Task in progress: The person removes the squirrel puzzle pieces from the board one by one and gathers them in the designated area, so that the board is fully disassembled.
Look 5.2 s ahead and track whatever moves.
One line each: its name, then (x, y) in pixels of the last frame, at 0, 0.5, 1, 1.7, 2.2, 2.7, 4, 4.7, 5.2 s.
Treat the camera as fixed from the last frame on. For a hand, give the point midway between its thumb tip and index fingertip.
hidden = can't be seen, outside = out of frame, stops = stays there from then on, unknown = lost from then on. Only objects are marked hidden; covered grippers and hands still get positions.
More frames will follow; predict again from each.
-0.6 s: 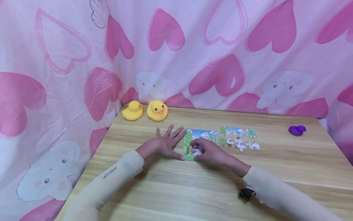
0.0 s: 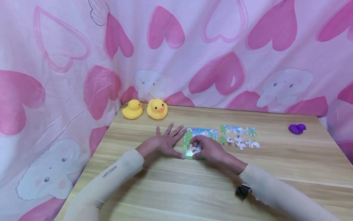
puzzle piece with tree trunk and acorn: (191, 150) (191, 149) (192, 148) (221, 145) (228, 152) stops
right hand: (192, 152) (192, 152) (195, 148) (224, 146) (230, 154) (229, 153) (202, 154) stops

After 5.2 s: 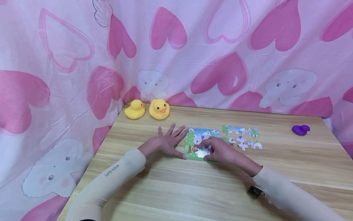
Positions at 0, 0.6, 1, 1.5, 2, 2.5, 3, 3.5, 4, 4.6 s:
puzzle piece with white squirrel body: (202, 152) (202, 151) (205, 151) (222, 150) (239, 151) (247, 156) (246, 157) hidden hidden hidden
right hand: (202, 155) (201, 154) (204, 154) (221, 151) (238, 153) (247, 157) (244, 158) (235, 155) (217, 155) (213, 154)

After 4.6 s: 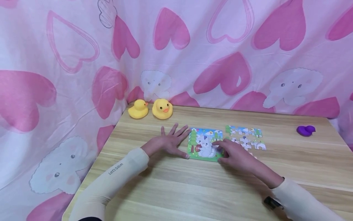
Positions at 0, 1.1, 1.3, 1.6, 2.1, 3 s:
puzzle piece with squirrel tail and grass: (216, 152) (216, 152) (216, 152) (216, 151) (222, 149) (265, 157)
right hand: (216, 154) (216, 154) (216, 154) (216, 154) (224, 149) (268, 157)

